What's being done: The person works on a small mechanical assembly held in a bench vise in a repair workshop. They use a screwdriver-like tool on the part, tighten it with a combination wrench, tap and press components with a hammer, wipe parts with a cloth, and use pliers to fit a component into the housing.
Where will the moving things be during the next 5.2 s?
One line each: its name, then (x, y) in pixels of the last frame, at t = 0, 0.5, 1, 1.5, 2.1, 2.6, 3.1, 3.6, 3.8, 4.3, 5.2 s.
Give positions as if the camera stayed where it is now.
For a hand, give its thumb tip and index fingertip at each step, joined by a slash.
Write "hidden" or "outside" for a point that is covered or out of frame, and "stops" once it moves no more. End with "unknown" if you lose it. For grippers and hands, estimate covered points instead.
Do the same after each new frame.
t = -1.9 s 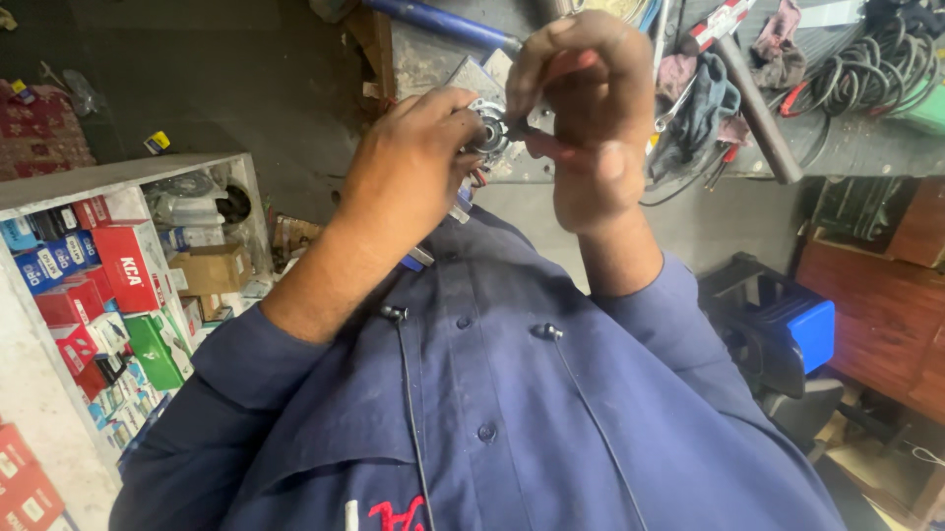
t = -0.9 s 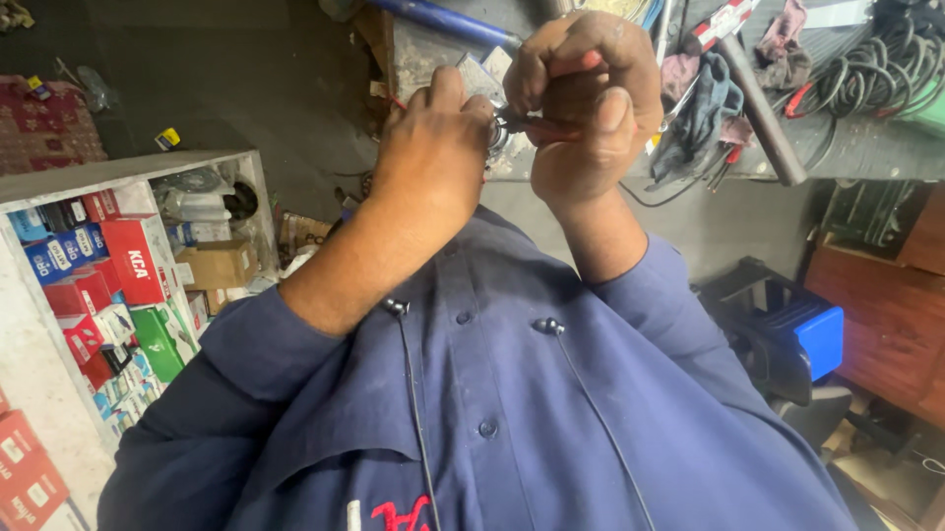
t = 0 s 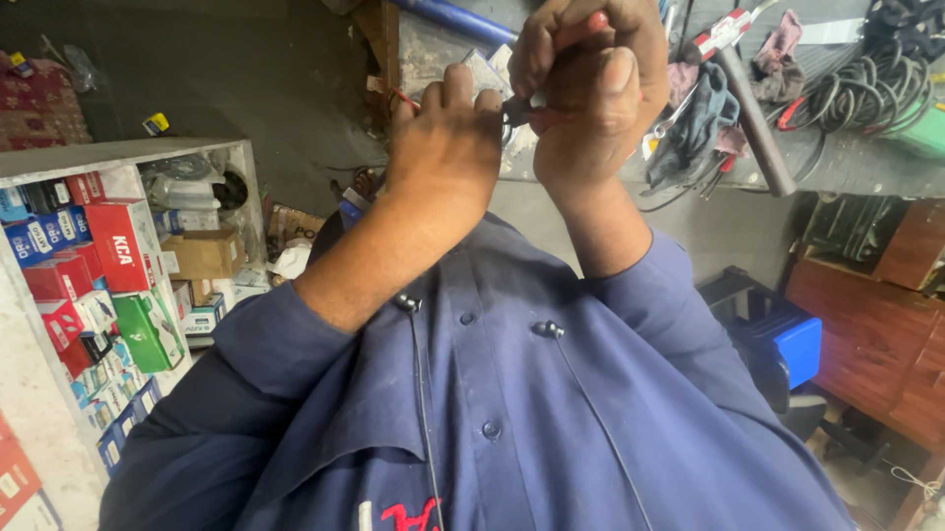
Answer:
red-handled pliers: (549, 106) (552, 104) (548, 96) (568, 96) (783, 196) outside outside (896, 113) (778, 110) (651, 109) (609, 111)
small yellow screwdriver: hidden hidden hidden hidden hidden outside outside (675, 177) (512, 198) (498, 163) (497, 161)
left hand: (482, 134)/(482, 114) (469, 148)/(487, 111) (471, 150)/(484, 124) (470, 159)/(486, 127) (648, 161)/(663, 145) outside outside (670, 167)/(649, 160) (515, 173)/(520, 126) (521, 163)/(507, 91) (527, 163)/(509, 88)
right hand: (624, 61)/(572, 41) (628, 62)/(590, 15) (616, 56)/outside (625, 154)/outside (887, 242)/(859, 140) outside outside outside (936, 92)/(878, 3) (809, 140)/outside (759, 183)/(690, 18)

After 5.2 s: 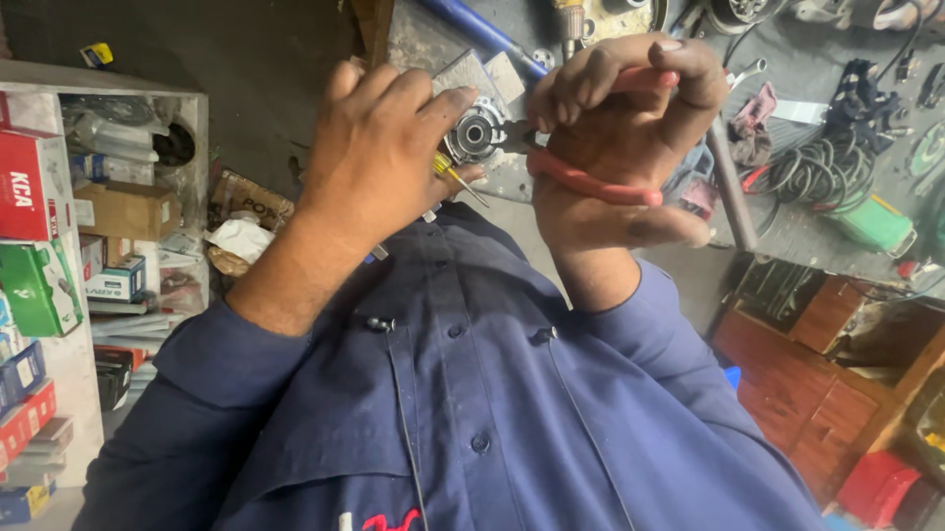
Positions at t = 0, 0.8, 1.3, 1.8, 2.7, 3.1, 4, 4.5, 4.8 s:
red-handled pliers: (569, 140) (554, 141) (544, 145) (545, 139) (559, 113) (555, 104) (545, 135) (549, 121) (557, 104)
small yellow screwdriver: (447, 170) (446, 169) (448, 154) (451, 138) (443, 117) stops
left hand: (480, 178)/(471, 94) (478, 176)/(469, 93) (387, 204)/(420, 154) (479, 184)/(449, 101) (475, 162)/(449, 87) stops
right hand: (706, 247)/(664, 61) (627, 199)/(631, 72) (588, 191)/(587, 109) (622, 230)/(642, 32) (668, 185)/outside (671, 151)/outside (623, 201)/(601, 80) (636, 157)/(615, 50) (653, 153)/outside

